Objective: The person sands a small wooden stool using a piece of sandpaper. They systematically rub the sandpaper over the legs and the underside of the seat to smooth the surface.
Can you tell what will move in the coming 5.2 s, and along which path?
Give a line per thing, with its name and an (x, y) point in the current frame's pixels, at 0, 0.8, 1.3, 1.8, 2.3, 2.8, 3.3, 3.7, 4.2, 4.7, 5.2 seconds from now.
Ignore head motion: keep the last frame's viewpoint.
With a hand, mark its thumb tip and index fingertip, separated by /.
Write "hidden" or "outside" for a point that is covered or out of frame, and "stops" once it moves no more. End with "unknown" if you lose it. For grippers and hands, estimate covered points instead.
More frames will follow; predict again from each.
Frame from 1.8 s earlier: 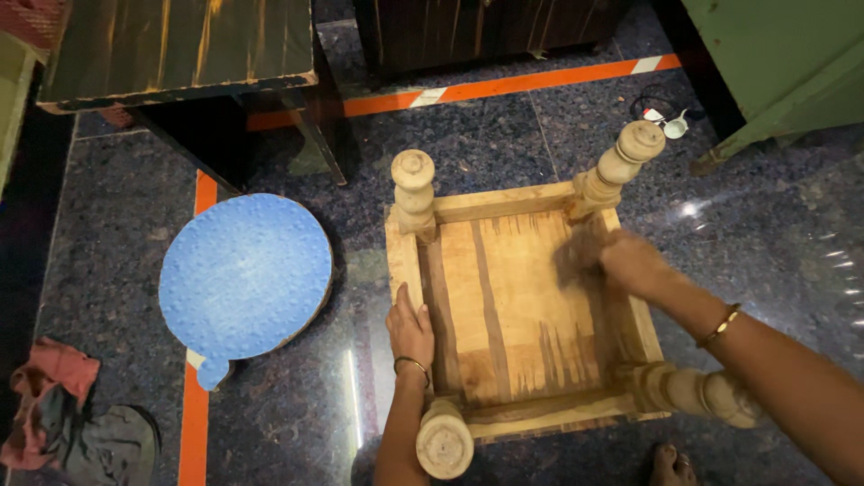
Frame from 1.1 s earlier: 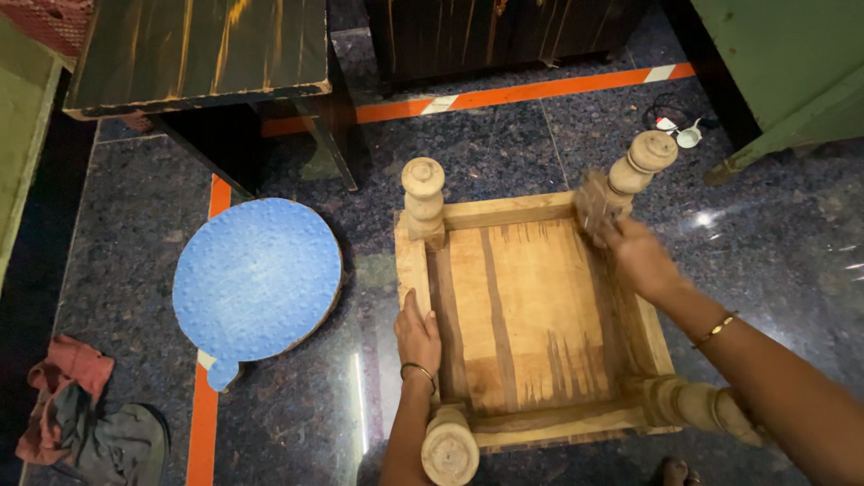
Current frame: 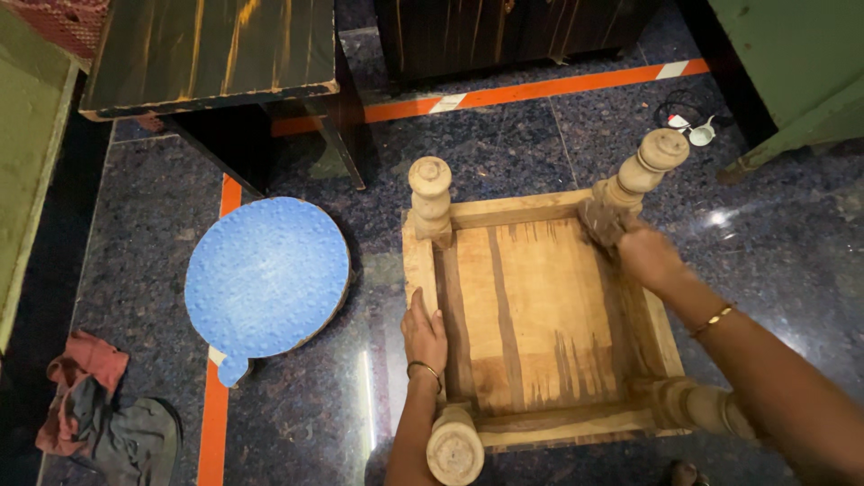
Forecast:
brown striped rag: (603, 223) (588, 247) (529, 284) (600, 242) (574, 252) (483, 305) (596, 301) (605, 225) (607, 309) (596, 228) (586, 234)
right hand: (626, 251)/(615, 239) (584, 244)/(589, 233) (548, 279)/(541, 274) (585, 255)/(584, 241) (594, 269)/(591, 251) (512, 292)/(500, 286) (604, 316)/(596, 309) (620, 244)/(615, 236) (606, 282)/(618, 282) (594, 240)/(621, 217) (577, 242)/(607, 225)

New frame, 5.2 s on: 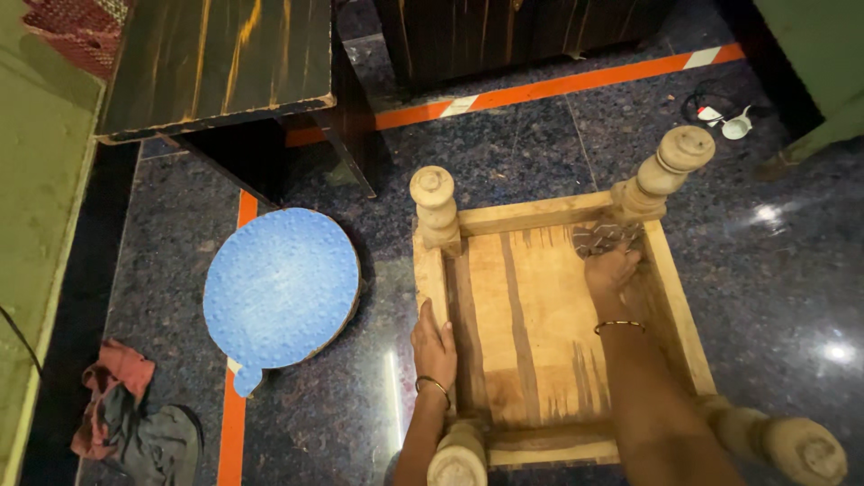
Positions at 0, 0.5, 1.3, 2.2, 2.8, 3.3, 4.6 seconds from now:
brown striped rag: (603, 239) (582, 326) (630, 223) (626, 286) (665, 366) (620, 322) (477, 285)
right hand: (594, 248)/(626, 230) (594, 305)/(577, 292) (638, 240)/(646, 234) (657, 308)/(660, 301) (680, 332)/(662, 339) (632, 297)/(620, 294) (484, 306)/(472, 290)

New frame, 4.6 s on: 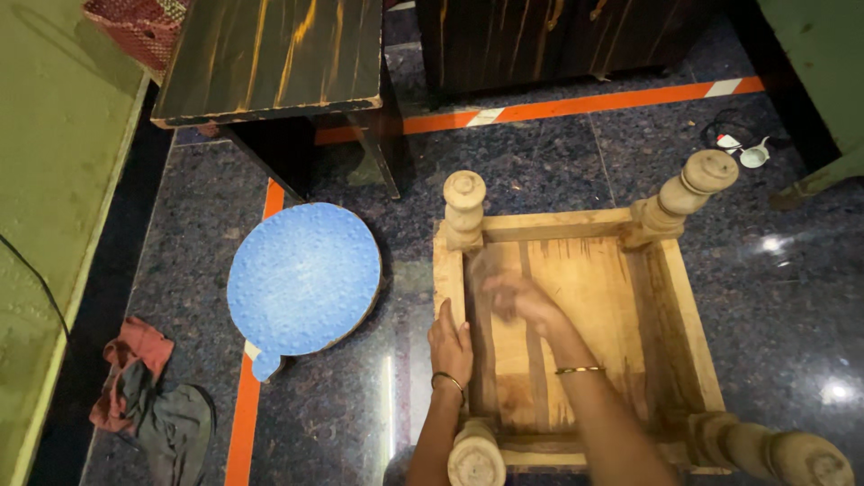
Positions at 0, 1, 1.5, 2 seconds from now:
brown striped rag: (494, 286) (539, 305) (538, 323) (533, 323)
right hand: (500, 307)/(488, 290) (560, 323)/(533, 308) (571, 319)/(548, 291) (573, 314)/(559, 282)

